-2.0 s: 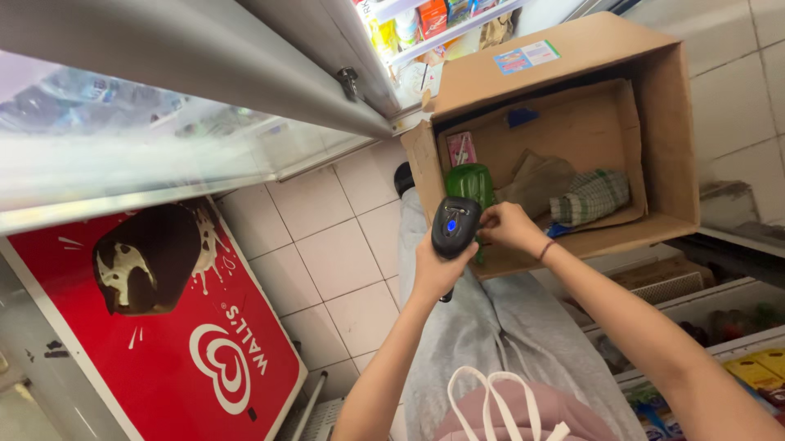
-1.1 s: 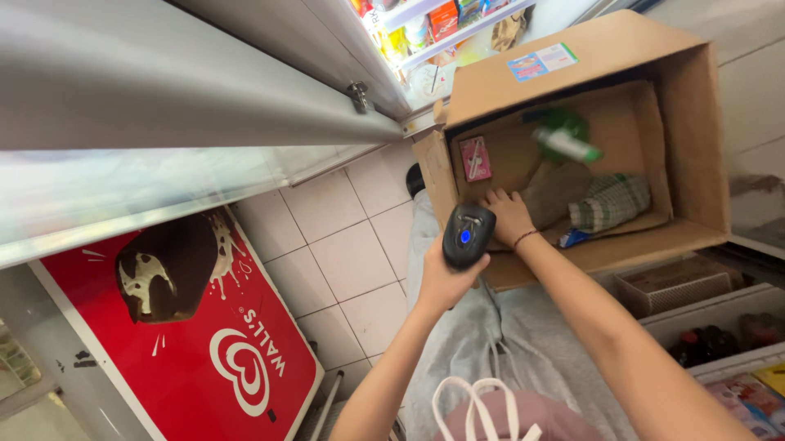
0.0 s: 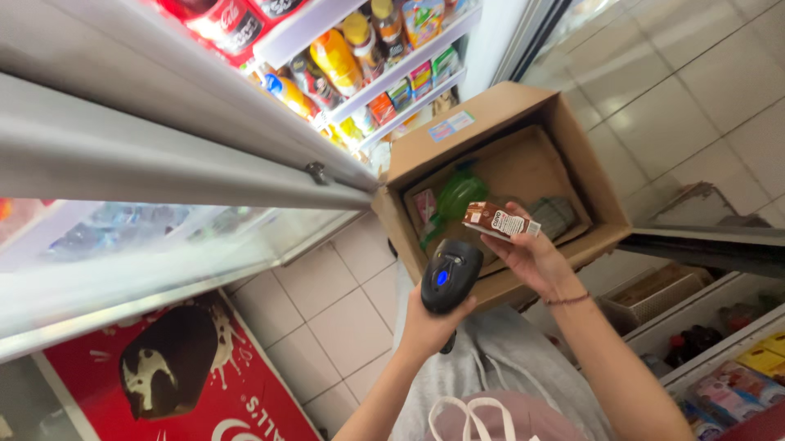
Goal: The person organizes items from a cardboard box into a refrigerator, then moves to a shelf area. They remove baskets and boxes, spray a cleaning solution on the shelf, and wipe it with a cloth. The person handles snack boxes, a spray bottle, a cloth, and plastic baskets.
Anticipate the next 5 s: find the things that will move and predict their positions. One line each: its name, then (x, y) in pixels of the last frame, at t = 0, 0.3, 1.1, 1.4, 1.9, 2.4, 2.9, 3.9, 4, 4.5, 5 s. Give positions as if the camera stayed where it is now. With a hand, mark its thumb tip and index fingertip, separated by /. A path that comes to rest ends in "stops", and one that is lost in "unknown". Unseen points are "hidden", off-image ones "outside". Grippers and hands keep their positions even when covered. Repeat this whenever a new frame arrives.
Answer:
black barcode scanner: (449, 278) (477, 303) (529, 329) (538, 235) outside hidden hidden hidden hidden outside (437, 62)
brown Clevo milk carton: (499, 223) (508, 228) (635, 200) (648, 145) outside hidden hidden hidden hidden hidden hidden
left hand: (473, 301)/(461, 280) (507, 333)/(487, 296) (545, 364)/(538, 327) (572, 279)/(562, 228) outside unknown
right hand: (515, 239)/(508, 208) (517, 257)/(490, 234) (614, 214)/(610, 169) (647, 170)/(591, 134) outside unknown

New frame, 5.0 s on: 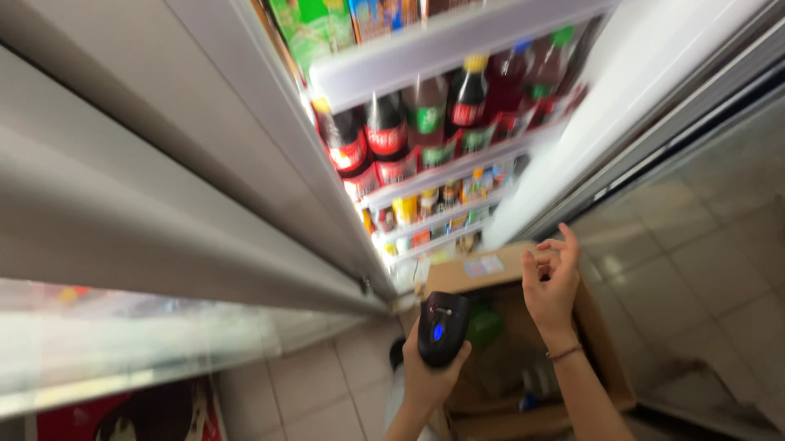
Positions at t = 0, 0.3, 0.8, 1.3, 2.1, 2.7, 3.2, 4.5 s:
black barcode scanner: (442, 330) (429, 320) (430, 307) (423, 325) (426, 322) (412, 334) (425, 324) (458, 314)
pink Clevo milk carton: (456, 312) (456, 312) (456, 312) (451, 310) (435, 306) (440, 303) (456, 293) (489, 260)
left hand: (467, 344)/(448, 316) (447, 332)/(433, 314) (446, 318)/(435, 308) (438, 334)/(428, 322) (442, 330)/(432, 323) (433, 354)/(426, 320) (445, 350)/(428, 290) (473, 343)/(462, 314)
right hand: (525, 253)/(557, 225) (487, 284)/(491, 272) (459, 288)/(458, 279) (437, 306)/(433, 284) (442, 320)/(431, 294) (445, 333)/(444, 268) (449, 331)/(448, 273) (485, 277)/(508, 243)

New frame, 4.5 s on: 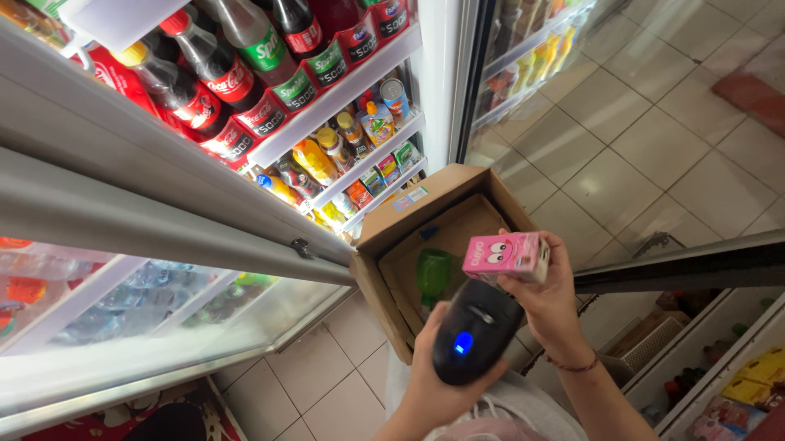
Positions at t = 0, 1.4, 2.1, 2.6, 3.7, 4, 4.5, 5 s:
black barcode scanner: (475, 333) (473, 190) (370, 62) (394, 14) (474, 46) (399, 117) (338, 241) (333, 270)
pink Clevo milk carton: (505, 257) outside outside outside outside outside hidden hidden
open cardboard box: (454, 257) (454, 257) (454, 257) (454, 257) (454, 257) (454, 257) (454, 257) (333, 249)
left hand: (496, 370)/(480, 334) (426, 141)/(394, 89) (477, 7)/outside outside (578, 4)/outside (489, 108)/(358, 47) (363, 258)/(346, 234) (339, 290)/(330, 276)
right hand: (501, 279)/(528, 235) (429, 84)/outside outside outside outside outside (402, 177)/(406, 152) (377, 250)/(376, 231)

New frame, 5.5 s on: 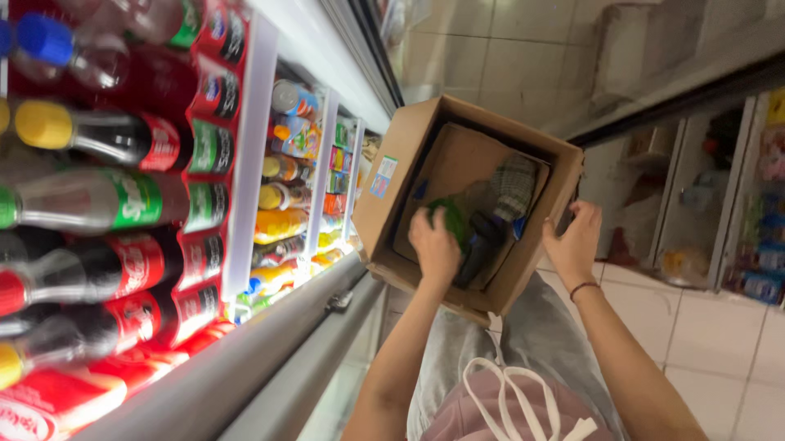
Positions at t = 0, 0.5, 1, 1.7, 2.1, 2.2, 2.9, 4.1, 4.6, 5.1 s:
black barcode scanner: (482, 243) (491, 237) (487, 227) (487, 214) (491, 223) (494, 224) (515, 232) (480, 241) (499, 241) (501, 255)
green spray bottle: (450, 222) (460, 211) (455, 201) (469, 179) (470, 194) (472, 196) (490, 224) (454, 237) (465, 235) (466, 242)
open cardboard box: (472, 208) (480, 201) (467, 193) (474, 176) (464, 196) (466, 199) (473, 222) (443, 218) (455, 217) (464, 215)
glass refrigerator door: (527, 49) (527, 49) (527, 49) (527, 49) (527, 49) outside outside outside outside (724, 54)
left hand: (447, 233)/(439, 205) (399, 205)/(397, 196) (398, 201)/(395, 194) (411, 159)/(407, 151) (554, 77)/(604, 77) (598, 46)/(656, 73) (579, 69)/(611, 81) (577, 49)/(625, 76) (582, 87)/(630, 101) (608, 127)/(632, 141)
right hand: (546, 219)/(572, 204) (536, 237)/(544, 244) (531, 220)/(540, 223) (524, 220)/(533, 220) (529, 226)/(536, 229) (533, 223)/(541, 225) (529, 259)/(568, 260) (470, 290)/(512, 293) (481, 287)/(506, 309) (445, 281)/(482, 303)

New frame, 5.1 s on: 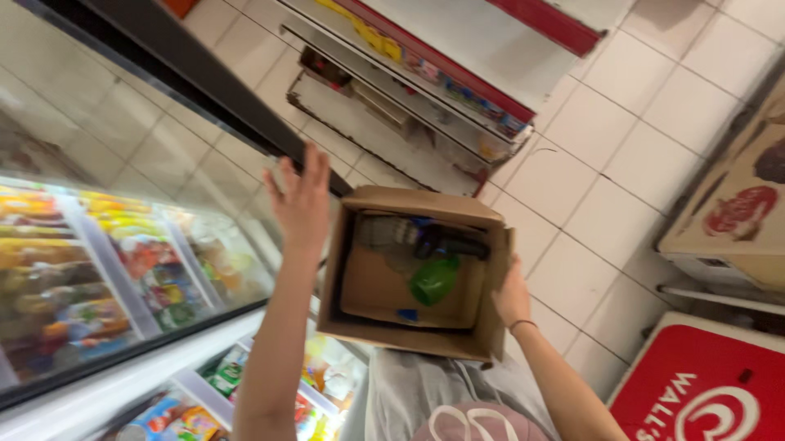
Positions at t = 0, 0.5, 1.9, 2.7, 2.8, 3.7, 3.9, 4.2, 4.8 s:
black barcode scanner: (448, 244) (482, 235) (426, 254) hidden hidden (378, 207) stops
green spray bottle: (433, 281) (473, 274) (409, 290) (339, 261) stops
open cardboard box: (415, 274) (458, 264) (334, 336) (165, 321) (165, 321) (165, 321) (165, 321) (165, 321) (309, 275)
glass refrigerator door: (135, 214) (166, 200) (114, 330) (154, 302) (148, 301) (70, 240) (97, 213) (121, 208) (78, 315)
left hand: (309, 175)/(318, 156) (273, 151)/(288, 141) (287, 278)/(288, 268) (282, 290)/(272, 270) (281, 290)/(269, 272) (254, 296)/(219, 284) (257, 290)/(217, 276) (265, 289)/(221, 279) (335, 270)/(315, 259)
right hand: (495, 289)/(519, 251) (543, 275)/(559, 236) (366, 287)/(366, 277) (272, 232)/(270, 221) (269, 234)/(267, 224) (241, 257)/(227, 252) (239, 255)/(229, 250) (238, 263)/(231, 259) (390, 204)/(391, 189)

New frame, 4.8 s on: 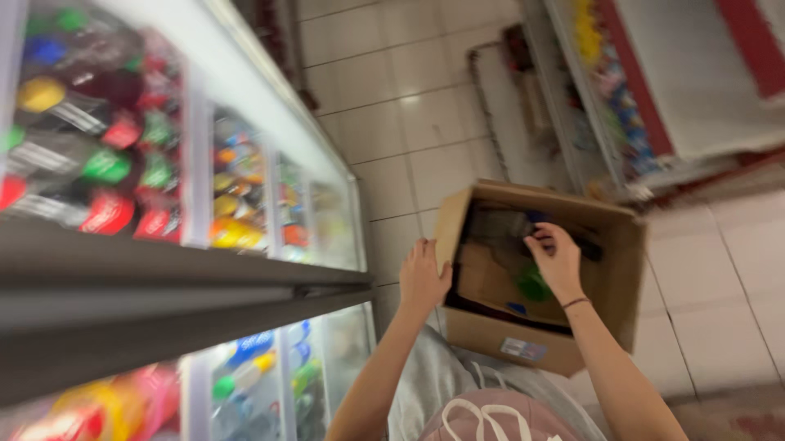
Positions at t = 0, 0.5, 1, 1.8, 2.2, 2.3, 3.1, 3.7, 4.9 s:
black barcode scanner: (577, 241) (604, 263) (637, 339) (685, 366) outside outside outside outside outside
green spray bottle: (535, 284) (602, 311) (632, 394) outside outside outside outside outside hidden
open cardboard box: (540, 272) (581, 309) (606, 394) outside outside outside outside outside outside
left hand: (448, 264)/(433, 241) (524, 238)/(522, 217) (568, 276)/(557, 261) (584, 312)/(566, 296) (746, 341)/(707, 322) outside/(750, 319) outside outside outside
right hand: (529, 239)/(539, 227) (629, 361)/(637, 377) (558, 425)/(552, 437) outside outside outside outside outside outside

